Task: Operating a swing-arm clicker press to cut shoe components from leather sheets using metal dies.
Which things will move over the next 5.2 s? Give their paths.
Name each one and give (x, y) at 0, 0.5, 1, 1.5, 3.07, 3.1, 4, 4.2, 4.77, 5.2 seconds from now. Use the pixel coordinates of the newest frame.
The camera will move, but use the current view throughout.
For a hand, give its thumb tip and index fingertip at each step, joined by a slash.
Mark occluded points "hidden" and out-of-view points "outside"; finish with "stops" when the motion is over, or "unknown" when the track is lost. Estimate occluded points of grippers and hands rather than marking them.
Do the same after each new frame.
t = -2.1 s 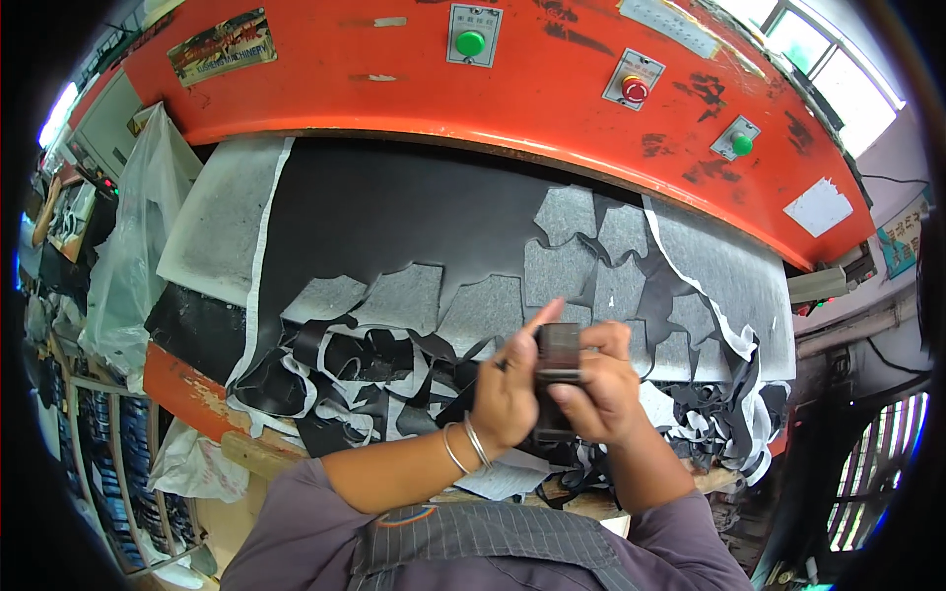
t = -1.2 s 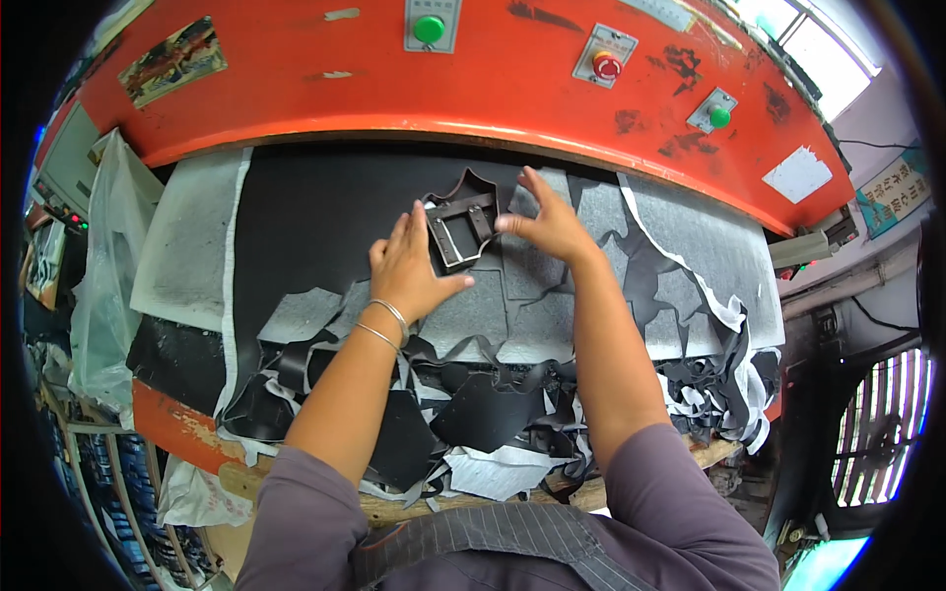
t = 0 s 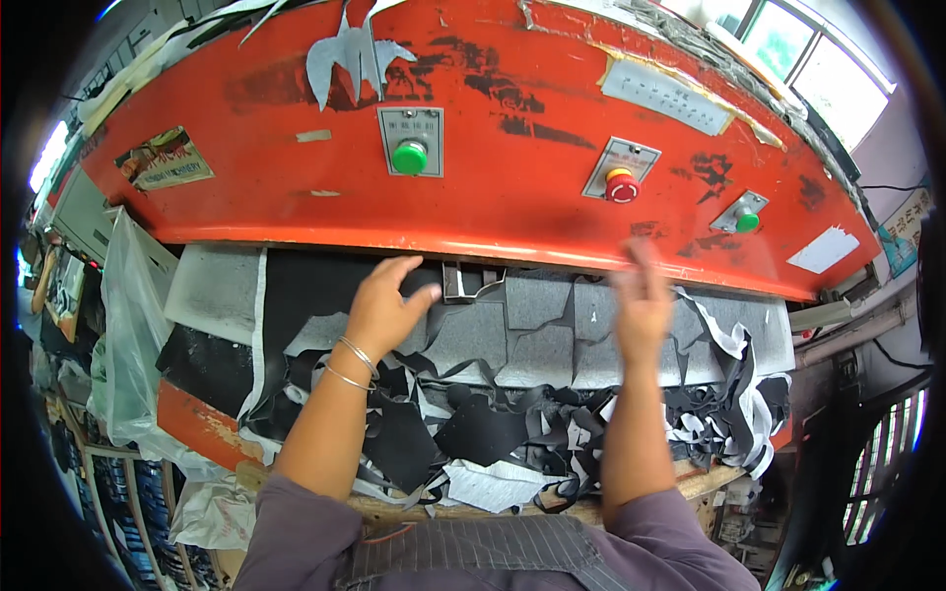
metal cutting die: (471, 281) (478, 266) (484, 252) (489, 239) (494, 191) (495, 192) hidden hidden hidden (486, 201)
sliding press table with cutting board: (473, 362) (473, 362) (483, 353) (472, 352) (472, 352) (472, 352) (472, 352) (483, 352) (473, 345) (446, 350)
left hand: (439, 284)/(419, 250) (413, 461)/(392, 464) (399, 507)/(394, 504) (433, 327)/(439, 304) (475, 227)/(455, 198) (475, 228)/(455, 198) (413, 316)/(383, 329) (392, 509)/(387, 497) (384, 520)/(381, 507) (402, 346)/(396, 307)
right hand: (619, 271)/(643, 239) (605, 438)/(637, 397) (440, 524)/(449, 508) (452, 253)/(486, 243) (515, 224)/(535, 202) (515, 224)/(535, 203) (690, 278)/(721, 254) (459, 535)/(463, 496) (445, 522)/(442, 500) (490, 233)/(490, 230)

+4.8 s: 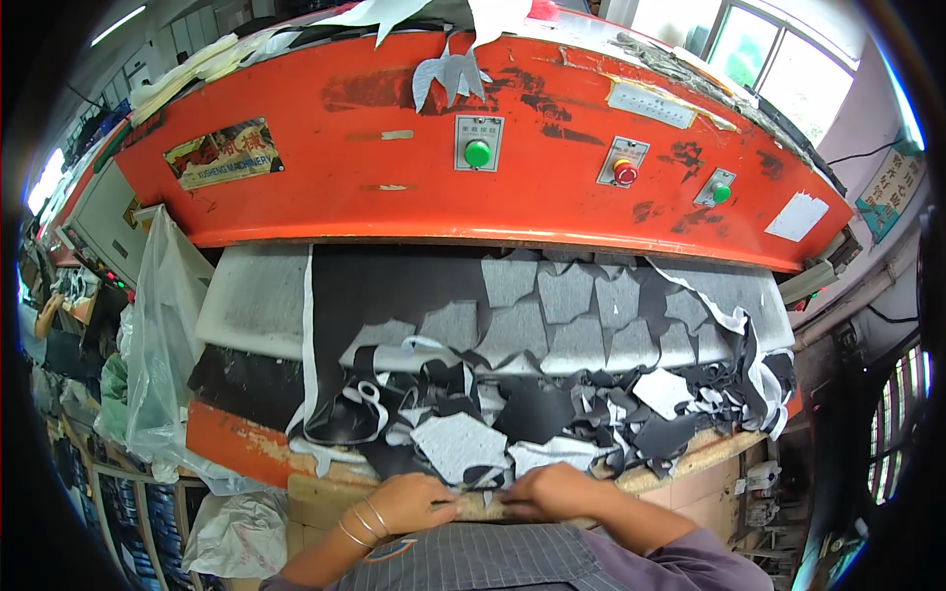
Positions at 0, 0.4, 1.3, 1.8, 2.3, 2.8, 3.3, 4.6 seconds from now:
metal cutting die: hidden (515, 224) (485, 313) (442, 276) (451, 257) (454, 258) hidden (456, 240)
left hand: (456, 513)/(450, 503) (459, 348)/(449, 316) (400, 398)/(399, 392) (448, 320)/(405, 263) (445, 306)/(417, 236) (445, 308)/(418, 234) (526, 227)/(504, 236) (403, 323)/(409, 320)
right hand: (513, 506)/(507, 486) (518, 251)/(517, 249) (487, 247)/(490, 252) (450, 233)/(460, 233) (458, 298)/(490, 252) (465, 293)/(498, 251) (768, 204)/(786, 217) (424, 265)/(449, 258)

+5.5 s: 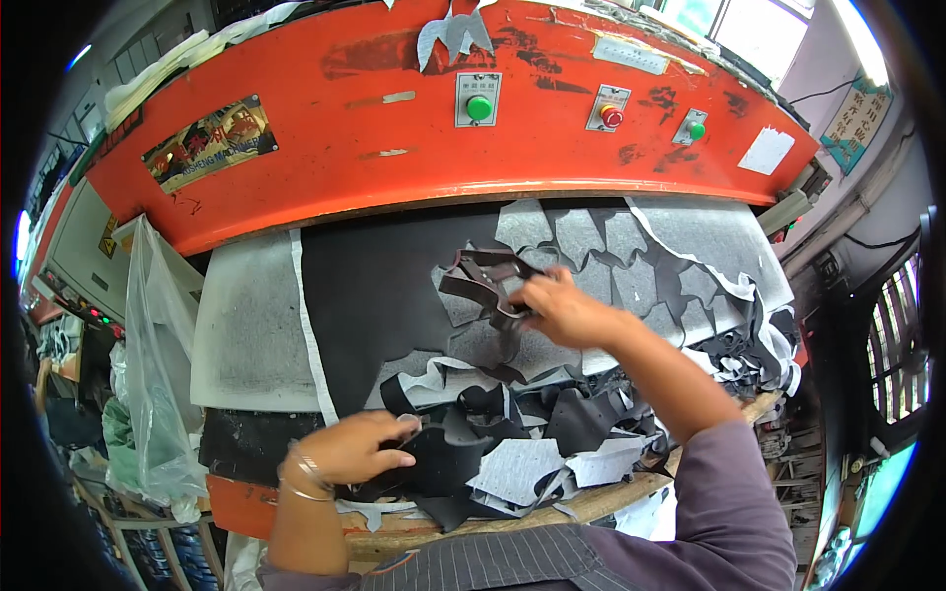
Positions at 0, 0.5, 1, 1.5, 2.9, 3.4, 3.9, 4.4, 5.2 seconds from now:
metal cutting die: (491, 281) (448, 229) (457, 220) (455, 235) hidden (449, 244) (478, 434) (463, 492) (392, 321)
sliding press table with cutting board: (503, 369) (503, 369) (503, 369) (503, 369) (486, 378) (483, 366) stops
cut black leather piece: (436, 461) (430, 479) (430, 479) (430, 479) (430, 479) hidden hidden hidden hidden
cut black leather piece: hidden hidden hidden hidden hidden hidden (466, 428) (436, 470) (405, 496)
left hand: (412, 455)/(407, 422) (433, 270)/(405, 231) (440, 256)/(415, 226) (429, 253)/(408, 228) (466, 551)/(454, 542) (475, 505)/(470, 496) (483, 486)/(417, 415) (385, 452)/(423, 440) (407, 372)/(351, 312)
right hand: (518, 328)/(511, 306) (481, 238)/(496, 207) (481, 237)/(491, 215) (508, 241)/(531, 212) (470, 339)/(472, 318) (462, 264)/(461, 252) (492, 436)/(490, 404) (465, 488)/(470, 473) (399, 295)/(416, 280)

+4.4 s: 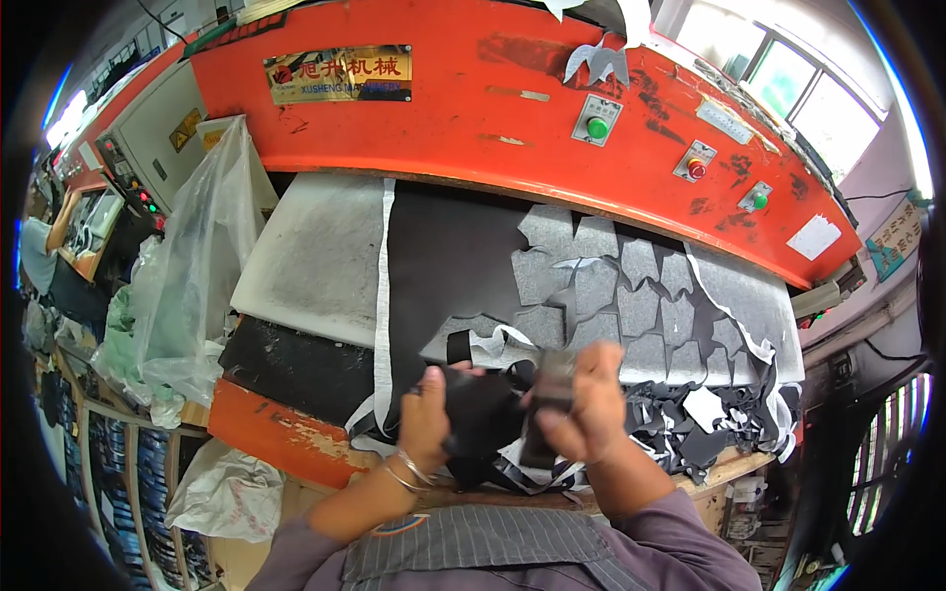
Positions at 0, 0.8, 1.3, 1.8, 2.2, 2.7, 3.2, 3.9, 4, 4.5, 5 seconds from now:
metal cutting die: (551, 399) (477, 268) (488, 250) (491, 251) (501, 271) hidden hidden (489, 257) (488, 256) (542, 345) (518, 234)
sliding press table with cutting board: (517, 340) (517, 340) (517, 340) (517, 340) (517, 340) (517, 340) (545, 403) (499, 330) stops
cut black leather piece: (480, 411) (432, 435) (432, 435) (432, 435) (432, 435) (432, 435) (432, 435) (432, 435) (432, 435) hidden hidden
cut black leather piece: hidden hidden hidden hidden hidden hidden hidden hidden hidden (530, 347) (472, 447)
left hand: (446, 376)/(479, 378) (471, 320)/(438, 250) (465, 303)/(447, 231) (467, 303)/(447, 230) (501, 279)/(473, 224) (635, 347)/(614, 350) (503, 508)/(490, 507) (477, 347)/(477, 335) (470, 324)/(467, 306) (559, 405)/(513, 322) (457, 437)/(437, 404)
right hand: (537, 410)/(551, 391) (489, 249)/(504, 243) (496, 294)/(521, 255) (497, 295)/(520, 256) (668, 245)/(690, 227) (793, 313)/(798, 303) (514, 526)/(522, 509) (458, 284)/(491, 265) (468, 281)/(486, 265) (564, 338)/(546, 326) (528, 271)/(511, 269)

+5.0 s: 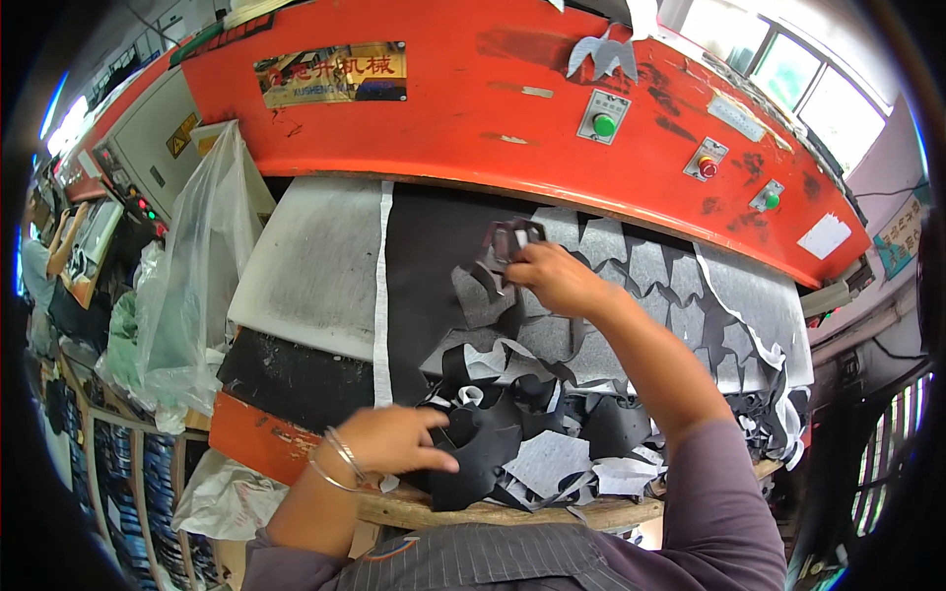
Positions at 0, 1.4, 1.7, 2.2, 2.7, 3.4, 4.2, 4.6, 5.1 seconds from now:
metal cutting die: (513, 248) (508, 238) hidden hidden hidden (484, 232) (526, 368) (495, 386) (647, 360)
black leather sheet: (429, 254) (429, 254) (429, 254) (429, 254) (429, 254) (409, 263) (414, 271) stops
sliding press table with cutting board: (517, 355) (517, 355) (517, 355) (542, 417) (517, 374) (506, 366) stops
cut black leather piece: hidden hidden hidden hidden hidden hidden (513, 351) (477, 393) (451, 450)
left hand: (453, 461)/(433, 425) (492, 234)/(471, 214) (668, 200)/(645, 206) (447, 521)/(425, 522) (436, 511)/(424, 506) (388, 255)/(365, 247) (475, 364)/(475, 360) (459, 412)/(446, 398) (396, 355)/(399, 332)
right hand: (524, 286)/(507, 284) (646, 231)/(663, 215) (801, 225)/(799, 241) (792, 304)/(787, 289) (547, 320)/(551, 294) (507, 255)/(499, 249) (542, 381)/(532, 366) (509, 398)/(508, 398) (656, 381)/(649, 366)

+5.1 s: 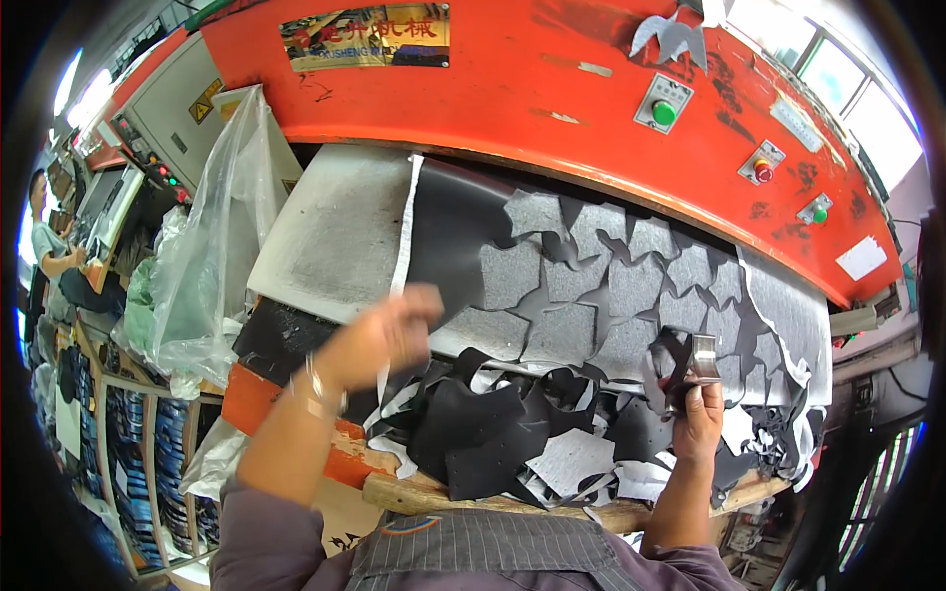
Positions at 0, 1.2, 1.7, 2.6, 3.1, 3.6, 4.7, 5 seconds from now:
metal cutting die: (686, 369) (426, 262) (424, 261) (426, 270) (432, 280) hidden (420, 293) (420, 293)
black leather sheet: (448, 236) (450, 205) (441, 201) (441, 201) (441, 201) (441, 201) (421, 314) (448, 233)
left hand: (424, 340)/(428, 314) (430, 209)/(411, 192) (378, 302)/(374, 259) (376, 283)/(383, 240) (474, 313)/(478, 295) (714, 359)/(687, 359) (420, 410)/(410, 375) (399, 395)/(398, 363)
right hand: (690, 391)/(683, 374) (450, 298)/(441, 294) (462, 304)/(480, 249) (462, 303)/(469, 255) (718, 319)/(747, 292) (861, 335)/(854, 345) (452, 318)/(439, 294) (448, 330)/(439, 321)

